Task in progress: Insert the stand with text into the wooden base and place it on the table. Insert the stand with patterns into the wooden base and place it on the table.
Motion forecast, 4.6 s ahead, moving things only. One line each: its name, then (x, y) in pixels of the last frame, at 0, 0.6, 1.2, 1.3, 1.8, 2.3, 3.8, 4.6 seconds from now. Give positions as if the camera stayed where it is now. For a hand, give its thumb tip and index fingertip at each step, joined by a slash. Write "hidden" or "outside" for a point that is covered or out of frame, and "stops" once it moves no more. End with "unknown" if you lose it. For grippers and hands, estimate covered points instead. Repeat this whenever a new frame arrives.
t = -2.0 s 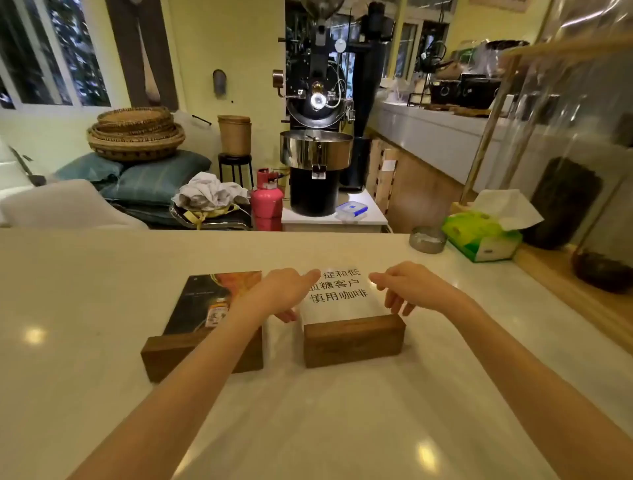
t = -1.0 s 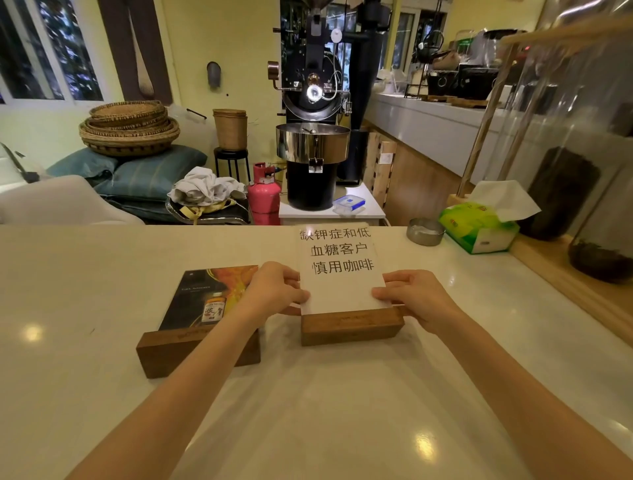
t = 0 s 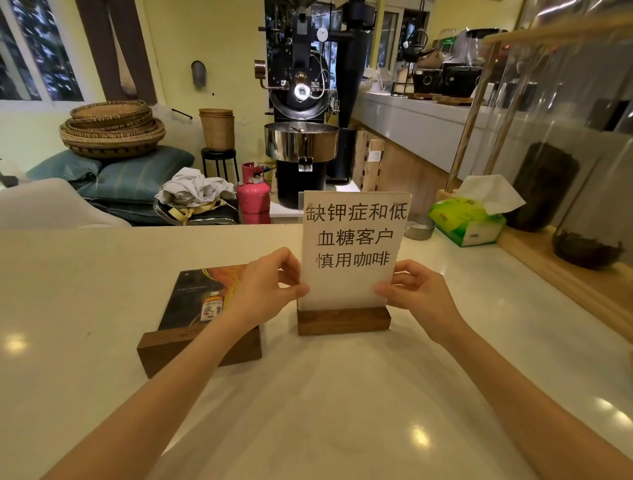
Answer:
left hand: (310, 286)/(302, 274) (311, 289)/(304, 273) (193, 271)/(202, 268) (180, 281)/(187, 278) (175, 322)/(182, 321) (175, 319)/(178, 312) (173, 322)/(162, 299) (192, 339)/(141, 267)
right hand: (373, 283)/(382, 268) (383, 286)/(410, 268) (237, 282)/(239, 272) (238, 280)/(242, 277) (235, 309)/(244, 313) (235, 304)/(248, 295) (245, 322)/(263, 292) (381, 297)/(409, 274)

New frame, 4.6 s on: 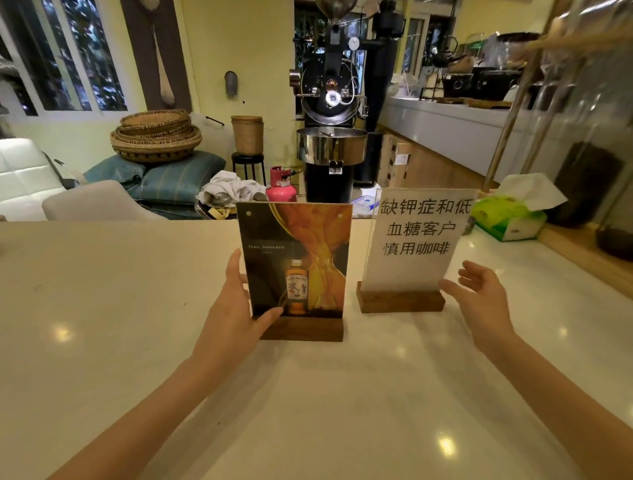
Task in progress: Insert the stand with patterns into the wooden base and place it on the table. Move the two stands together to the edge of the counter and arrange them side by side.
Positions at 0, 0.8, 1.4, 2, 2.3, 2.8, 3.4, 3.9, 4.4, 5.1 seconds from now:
white text sign with wooden base: (413, 256) (426, 256) (510, 256) (608, 263) (631, 265) outside outside stops
black and orange patterned sign with wooden base: (296, 273) (317, 258) (410, 235) (491, 228) (524, 228) (556, 228) (568, 229) (574, 227) (583, 221) (585, 220)
left hand: (284, 305)/(244, 244) (304, 284)/(278, 240) (396, 257)/(381, 218) (473, 250)/(462, 210) (506, 250)/(499, 211) (535, 248)/(532, 205) (545, 251)/(536, 207) (562, 256)/(547, 248) (558, 260)/(549, 261) (559, 262)/(549, 252)
right hand: (439, 278)/(463, 260) (448, 281)/(440, 257) (534, 285)/(527, 265) (629, 293)/(630, 280) outside outside outside outside (611, 172)/(623, 180) (617, 175)/(617, 183)

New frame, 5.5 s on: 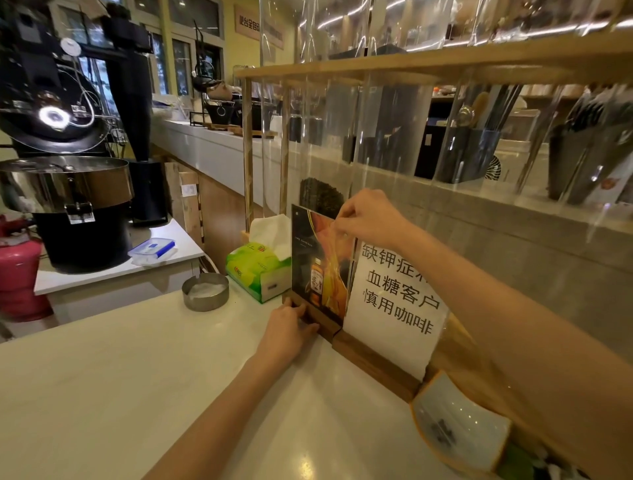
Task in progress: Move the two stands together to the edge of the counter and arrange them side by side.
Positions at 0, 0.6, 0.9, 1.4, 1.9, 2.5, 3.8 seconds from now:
left hand: (318, 320)/(310, 306) (322, 319)/(317, 314) (322, 320)/(317, 315) (341, 320)/(342, 309) (357, 346)/(350, 341) (378, 350)/(366, 360) (378, 346)/(365, 367)
right hand: (330, 223)/(333, 230) (337, 220)/(341, 227) (336, 219)/(342, 226) (364, 209)/(373, 220) (378, 245)/(376, 238) (381, 242)/(380, 239) (382, 243)/(381, 236)

